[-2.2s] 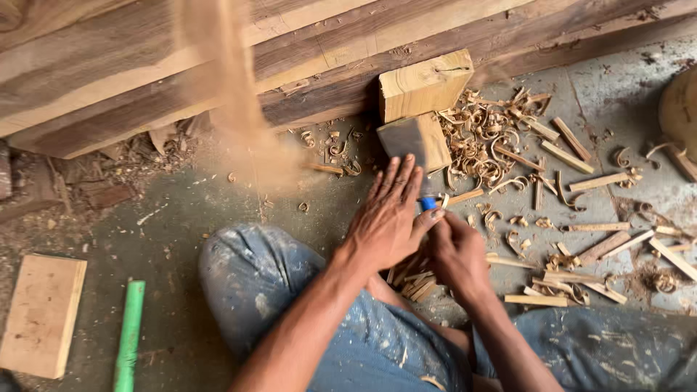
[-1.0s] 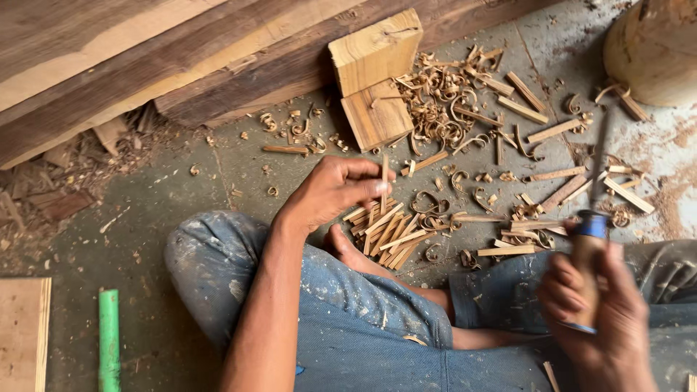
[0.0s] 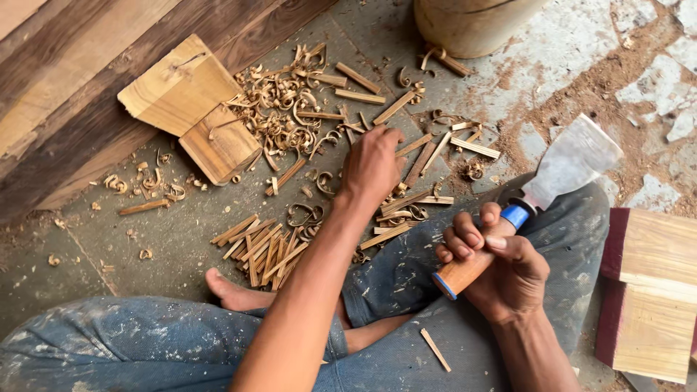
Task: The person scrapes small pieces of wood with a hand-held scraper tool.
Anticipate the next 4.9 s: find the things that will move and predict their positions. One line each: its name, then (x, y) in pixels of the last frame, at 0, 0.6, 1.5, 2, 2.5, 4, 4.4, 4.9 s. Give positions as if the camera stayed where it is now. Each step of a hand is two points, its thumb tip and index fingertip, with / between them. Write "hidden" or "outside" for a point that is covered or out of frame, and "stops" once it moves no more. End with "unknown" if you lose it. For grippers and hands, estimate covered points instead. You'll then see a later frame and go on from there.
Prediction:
scraper with wooden handle and blue collar: (519, 210) (505, 207) (494, 198) (490, 194) (495, 188) (470, 189) (473, 186) (446, 185)
thin wooden stick: (411, 147) (299, 227) (265, 228) (269, 232) (235, 185) (182, 194) (192, 154) (190, 156)
left hand: (399, 152)/(400, 129) (312, 256)/(308, 205) (292, 252)/(264, 186) (285, 266)/(272, 178) (243, 200)/(247, 194) (193, 189)/(196, 170) (214, 158)/(203, 157) (213, 158)/(204, 163)
right hand: (494, 246)/(490, 224) (499, 242)/(490, 233) (498, 227)/(485, 221) (495, 222)/(481, 219) (501, 223)/(488, 217) (485, 224)/(465, 209) (475, 219)/(464, 207) (441, 210)/(428, 203)

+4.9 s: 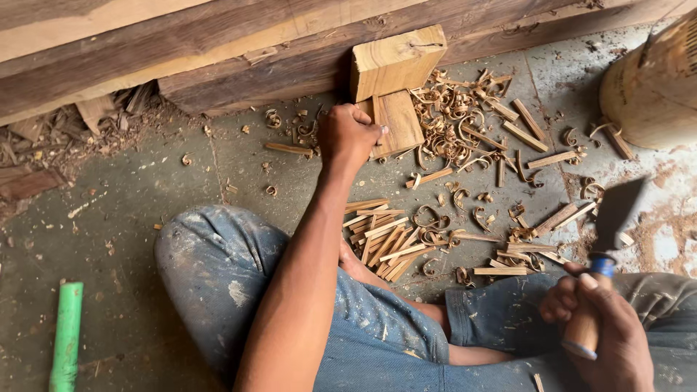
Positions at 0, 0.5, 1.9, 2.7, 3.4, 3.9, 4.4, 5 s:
scraper with wooden handle and blue collar: (602, 261) (465, 252) (408, 233) (410, 219) (411, 200) (418, 184) (431, 182) (498, 244)
thin wooden stick: (378, 118) (376, 125) (381, 119) (390, 89) (390, 89) (390, 89) (392, 104) (394, 121)
left hand: (382, 128)/(371, 128) (386, 125)/(370, 133) (387, 125)/(369, 136) (425, 228)/(401, 175) (420, 220)/(399, 176) (431, 210)/(408, 160) (433, 200)/(417, 163) (402, 139)/(392, 133)
right hand: (589, 281)/(566, 267) (459, 276)/(463, 252) (414, 251)/(413, 235) (419, 248)/(415, 235) (421, 225)/(417, 213) (426, 207)/(415, 208) (447, 215)/(430, 222) (493, 270)/(493, 251)

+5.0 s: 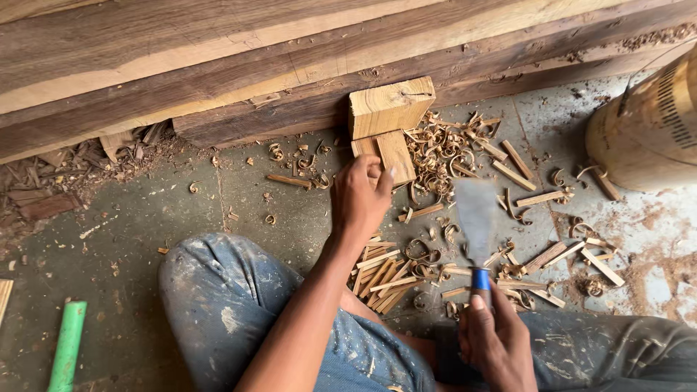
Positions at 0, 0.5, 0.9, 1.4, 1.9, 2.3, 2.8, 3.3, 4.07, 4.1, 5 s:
scraper with wooden handle and blue collar: (480, 272) (405, 244) (397, 210) (475, 255) (481, 254) (439, 269) (399, 252) (397, 207) (490, 260) (490, 257) (420, 266)
thin wooden stick: (380, 155) (377, 146) (379, 146) (380, 145) (373, 156) (372, 154) (367, 149) stops
left hand: (390, 170)/(381, 164) (416, 267)/(397, 216) (403, 222)/(394, 175) (391, 158)/(375, 153) (373, 161)/(366, 165) (372, 151)/(363, 159) (406, 274)/(392, 225) (409, 227)/(396, 176) (374, 160)/(371, 162) (373, 162)/(371, 163) (375, 150)/(362, 153)
right hand: (475, 298)/(476, 279) (408, 265)/(407, 249) (401, 217)/(402, 203) (477, 273)/(462, 282) (467, 283)/(464, 278) (436, 298)/(445, 268) (410, 275)/(407, 255) (403, 229)/(395, 232) (485, 289)/(476, 282) (484, 287)/(476, 278) (426, 289)/(426, 265)

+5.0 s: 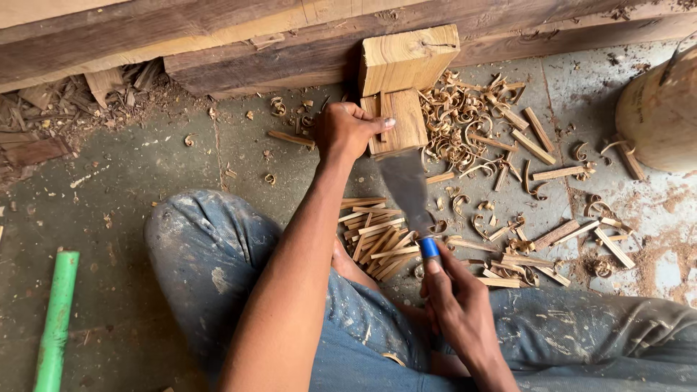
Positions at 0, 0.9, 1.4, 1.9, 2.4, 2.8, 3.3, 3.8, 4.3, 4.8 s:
scraper with wooden handle and blue collar: (427, 242) (408, 225) (408, 199) (417, 249) (461, 248) (456, 251) (416, 212) (414, 178) (541, 257) (531, 259)
thin wooden stick: (383, 115) (386, 103) (386, 103) (386, 103) (398, 111) (382, 113) (400, 105) (400, 105) (400, 105) (388, 139)
left hand: (388, 120)/(374, 122) (420, 232)/(395, 178) (419, 212)/(398, 155) (429, 268)/(404, 208) (412, 126)/(397, 119) (384, 131)/(380, 135) (423, 231)/(412, 179) (421, 191)/(409, 144) (404, 133)/(391, 126) (390, 140)/(381, 130)
right hand: (432, 266)/(433, 241) (417, 246)/(414, 230) (418, 223)/(413, 210) (426, 269)/(416, 271) (458, 262)/(446, 287) (453, 272)/(441, 267) (424, 228)/(412, 229) (416, 189)/(403, 212) (551, 279)/(525, 280) (537, 280)/(512, 279)

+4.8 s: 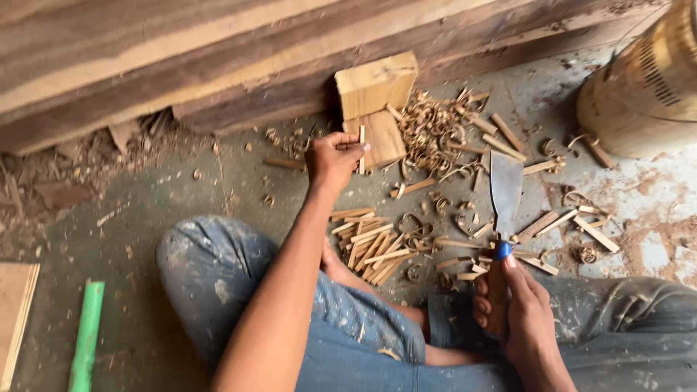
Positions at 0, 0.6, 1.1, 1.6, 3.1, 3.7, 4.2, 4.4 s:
scraper with wooden handle and blue collar: (502, 245) (432, 250) (382, 199) (380, 186) outside (671, 330) (643, 306) (636, 302)
thin wooden stick: (362, 149) (365, 137) (356, 113) hidden hidden (378, 128) (384, 185) (391, 185)
left hand: (366, 151)/(357, 143) (364, 128)/(351, 141) (388, 217)/(375, 166) (389, 200)/(377, 153) (369, 327)/(347, 308) (382, 131)/(370, 128) (378, 200)/(379, 185) (392, 201)/(398, 190)
right hand: (509, 263)/(489, 267) (434, 263)/(425, 261) (387, 208)/(375, 210) (391, 190)/(385, 215) outside (684, 349)/(643, 328) (654, 326)/(627, 307) (652, 326)/(615, 306)

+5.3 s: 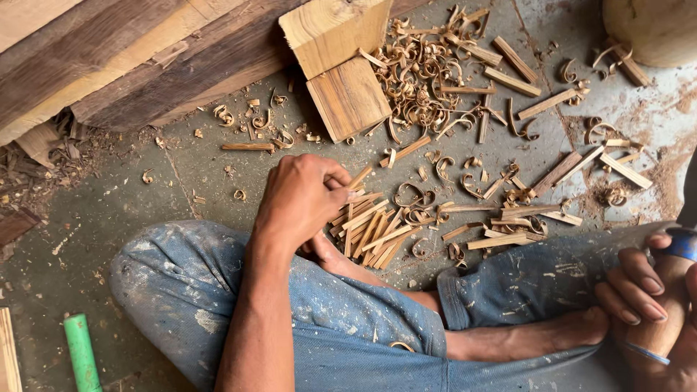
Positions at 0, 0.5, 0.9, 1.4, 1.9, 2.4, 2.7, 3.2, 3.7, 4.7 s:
scraper with wooden handle and blue collar: (682, 242) (677, 246) outside outside (692, 242) (684, 240) (681, 236) (669, 232) (665, 230) (666, 239)
pale flat wooden stick: (512, 82) (512, 82) (512, 82) (513, 106) (342, 97) (391, 128) (392, 172) (388, 169) (392, 179) (379, 166)
left hand: (344, 192)/(348, 184) (373, 184)/(367, 176) (477, 126)/(483, 109) (506, 115)/(500, 106) (339, 103)/(331, 91) (388, 134)/(391, 104) (377, 169)/(380, 138) (375, 153)/(376, 131) (393, 164)/(387, 143) (377, 156)/(378, 135)
right hand: outside/(664, 267) outside/(656, 253) outside/(675, 258) outside/(675, 248) outside/(662, 250) outside/(662, 258) outside/(660, 252) (690, 264)/(650, 248) (689, 262)/(647, 247) (685, 267)/(646, 252)

